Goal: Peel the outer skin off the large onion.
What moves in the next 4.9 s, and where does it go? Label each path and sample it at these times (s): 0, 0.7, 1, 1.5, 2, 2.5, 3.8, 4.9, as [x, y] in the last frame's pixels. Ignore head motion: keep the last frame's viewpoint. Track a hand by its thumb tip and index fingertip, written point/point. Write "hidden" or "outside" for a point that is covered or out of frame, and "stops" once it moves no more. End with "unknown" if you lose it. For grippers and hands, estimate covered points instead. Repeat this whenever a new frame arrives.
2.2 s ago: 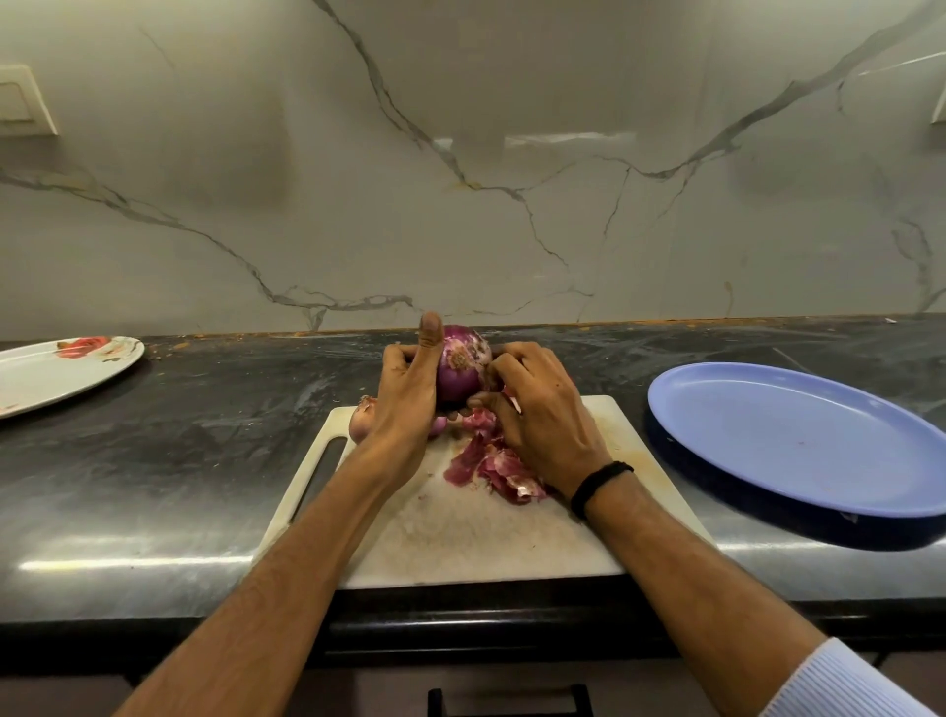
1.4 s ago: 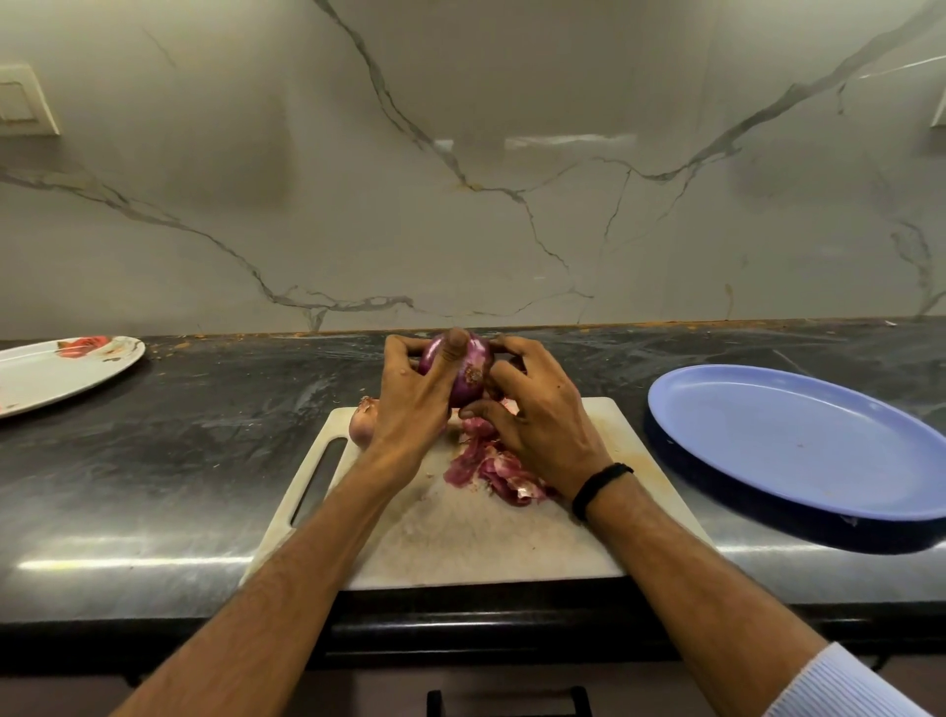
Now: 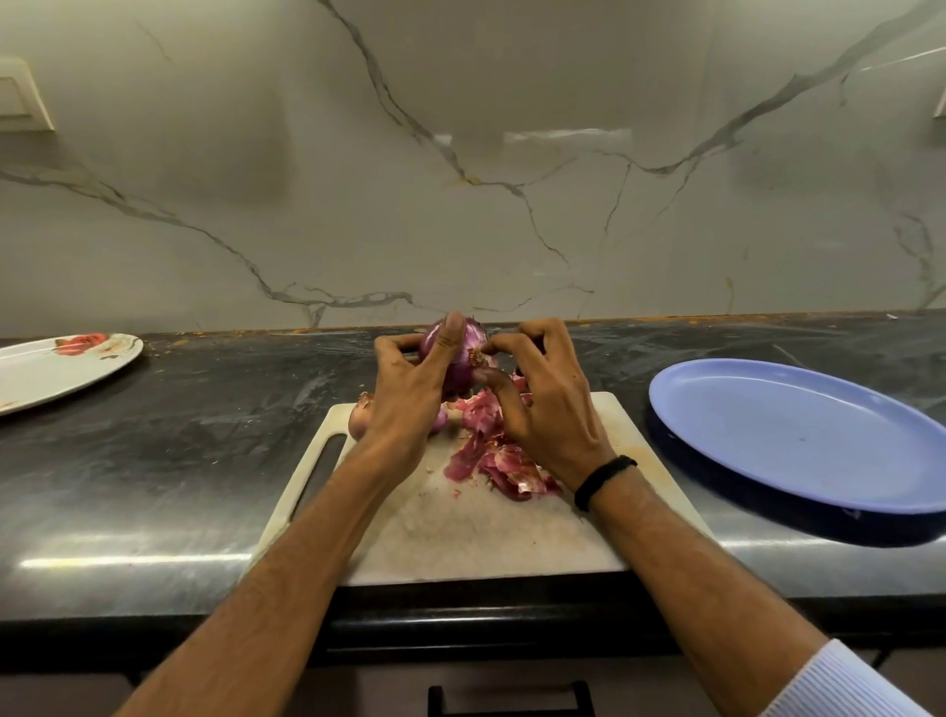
left hand: [456, 316]/[430, 332] [475, 335]/[437, 338] [487, 337]/[440, 334] [453, 319]/[432, 333] [443, 317]/[443, 332] [432, 300]/[438, 339] [425, 297]/[470, 346] [419, 305]/[467, 357]
right hand: [493, 366]/[496, 345] [494, 371]/[492, 364] [494, 374]/[492, 368] [508, 360]/[502, 350] [500, 355]/[510, 326] [495, 365]/[500, 361] [466, 387]/[491, 333] [483, 368]/[502, 359]

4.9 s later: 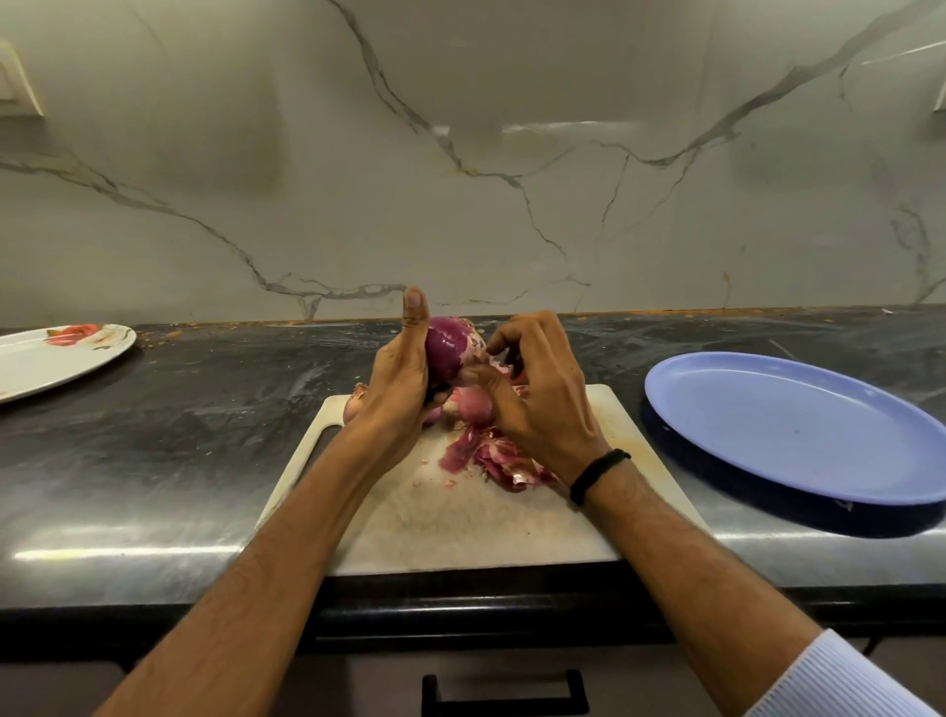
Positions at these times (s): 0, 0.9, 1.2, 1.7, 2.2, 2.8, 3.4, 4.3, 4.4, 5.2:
left hand: [413, 294]/[462, 348] [416, 299]/[461, 327] [408, 297]/[457, 327] [458, 308]/[477, 325] [438, 320]/[462, 319] [412, 316]/[445, 322] [413, 313]/[433, 320] [412, 319]/[433, 320] [413, 320]/[432, 319] [442, 327]/[457, 322]
right hand: [478, 359]/[496, 350] [514, 348]/[503, 349] [515, 339]/[511, 318] [524, 344]/[515, 346] [493, 351]/[496, 342] [454, 390]/[466, 337] [465, 384]/[462, 333] [469, 376]/[466, 341] [491, 370]/[484, 352] [494, 357]/[486, 343]

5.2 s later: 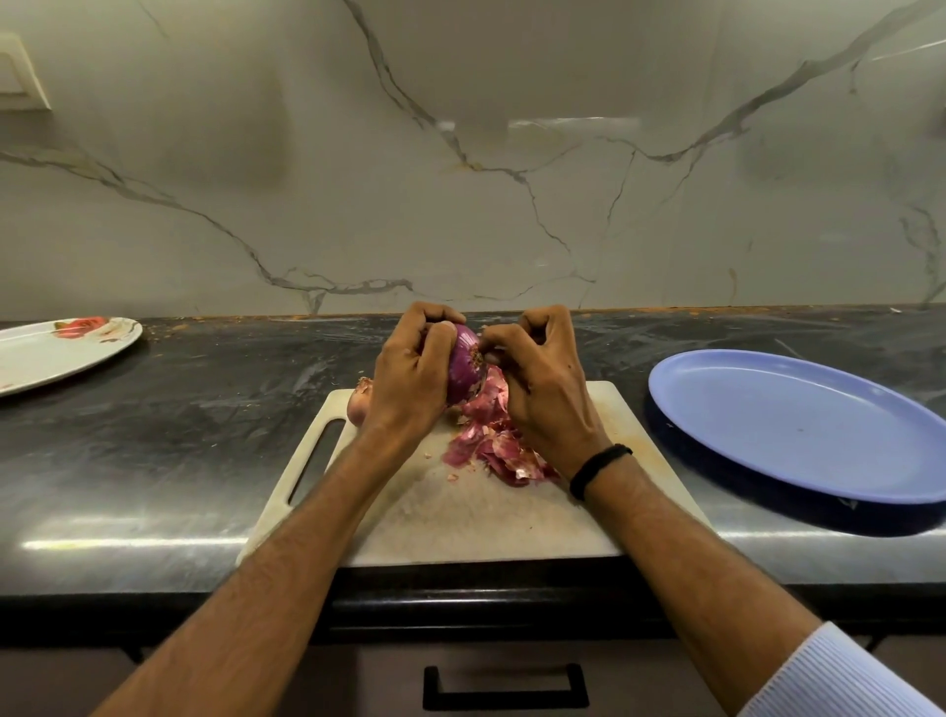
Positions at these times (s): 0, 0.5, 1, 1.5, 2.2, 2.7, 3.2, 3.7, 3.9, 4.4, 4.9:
left hand: [446, 322]/[461, 317] [454, 329]/[466, 321] [428, 313]/[450, 310] [421, 293]/[443, 314] [423, 296]/[463, 310] [427, 297]/[464, 322] [447, 315]/[473, 329] [432, 307]/[456, 317] stops
right hand: [497, 352]/[490, 339] [498, 346]/[497, 341] [538, 352]/[520, 342] [511, 337]/[510, 337] [458, 384]/[493, 315] [491, 351]/[497, 319] [497, 353]/[499, 348] [486, 361]/[491, 358] [444, 392]/[483, 337] [459, 396]/[476, 333] [465, 386]/[486, 359]

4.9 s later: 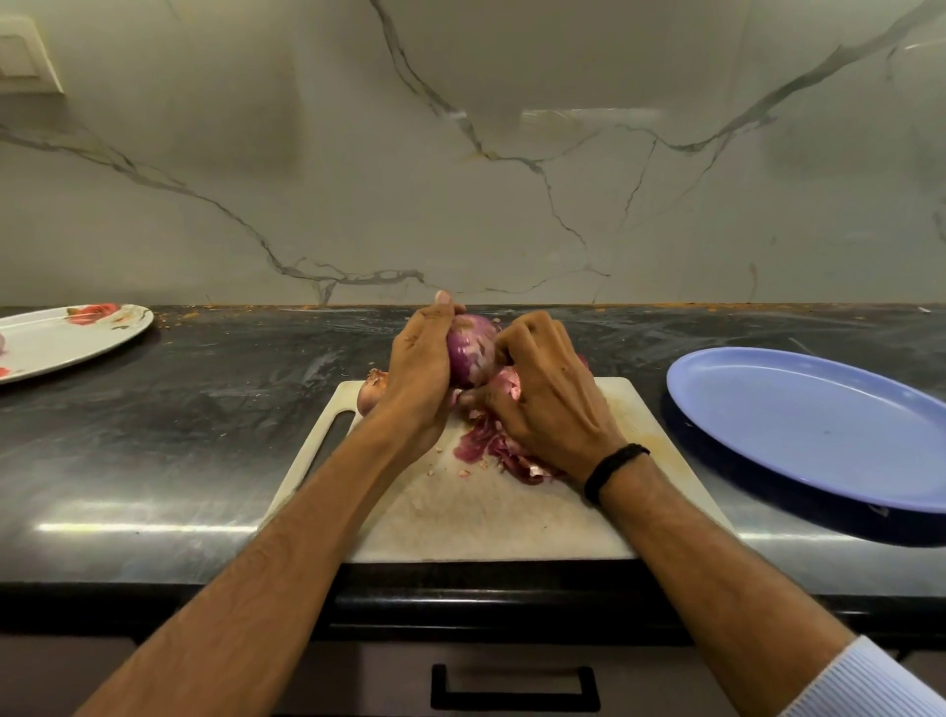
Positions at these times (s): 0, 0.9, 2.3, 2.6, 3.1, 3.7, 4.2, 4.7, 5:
left hand: [447, 292]/[467, 314] [452, 293]/[467, 311] [418, 288]/[442, 304] [427, 283]/[444, 305] [445, 281]/[454, 294] [427, 280]/[439, 292] [424, 280]/[437, 298] [420, 283]/[430, 298] [419, 277]/[452, 305]
right hand: [479, 380]/[501, 353] [500, 355]/[496, 342] [537, 351]/[519, 335] [504, 346]/[503, 324] [489, 350]/[491, 339] [495, 360]/[491, 347] [471, 369]/[481, 355] [476, 369]/[478, 354] [458, 384]/[500, 299]

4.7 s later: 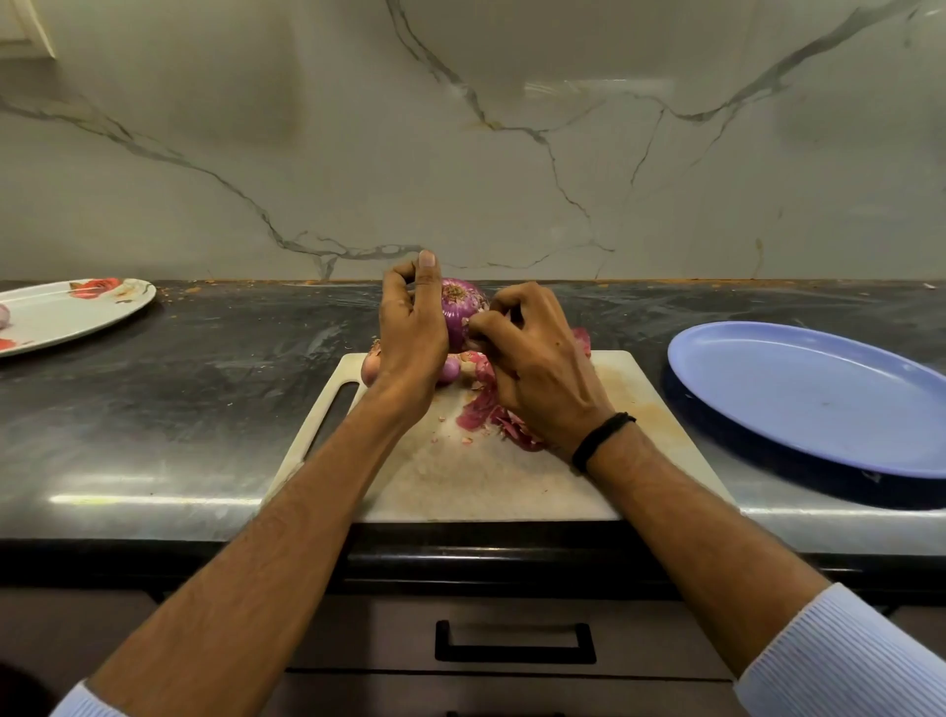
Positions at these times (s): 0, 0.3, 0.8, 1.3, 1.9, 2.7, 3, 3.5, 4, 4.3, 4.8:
large red onion: [461, 315] [466, 312] [516, 318] stops
left hand: [423, 252]/[434, 268] [423, 245]/[455, 274] [510, 292]/[512, 282] [488, 277]/[490, 272] [495, 302]/[489, 276] [493, 306]/[503, 287] [493, 309]/[500, 286] [491, 304]/[505, 281] [485, 307]/[495, 282] [479, 285]/[473, 263] [501, 311]/[492, 276]
right hand: [479, 338]/[481, 323] [461, 353]/[504, 268] [479, 350]/[539, 279] [482, 349]/[540, 273] [497, 345]/[536, 285] [504, 342]/[533, 295] [508, 343]/[531, 300] [503, 343]/[536, 285] [497, 354]/[521, 274] [483, 351]/[536, 269] [493, 349]/[526, 278]

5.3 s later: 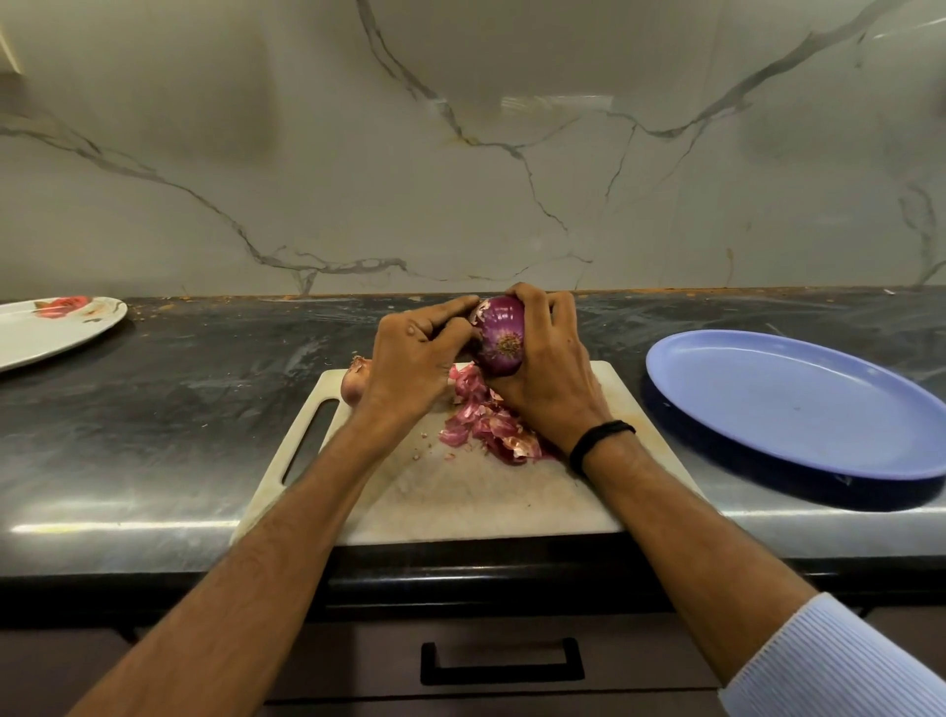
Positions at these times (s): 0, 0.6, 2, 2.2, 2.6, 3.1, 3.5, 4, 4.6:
left hand: [460, 319]/[465, 295] [468, 315]/[465, 285] [474, 327]/[476, 311] [463, 322]/[469, 307] [482, 318]/[475, 292] [450, 302]/[449, 293] [487, 301]/[476, 278] [465, 301]/[462, 294] [476, 293]/[471, 274]

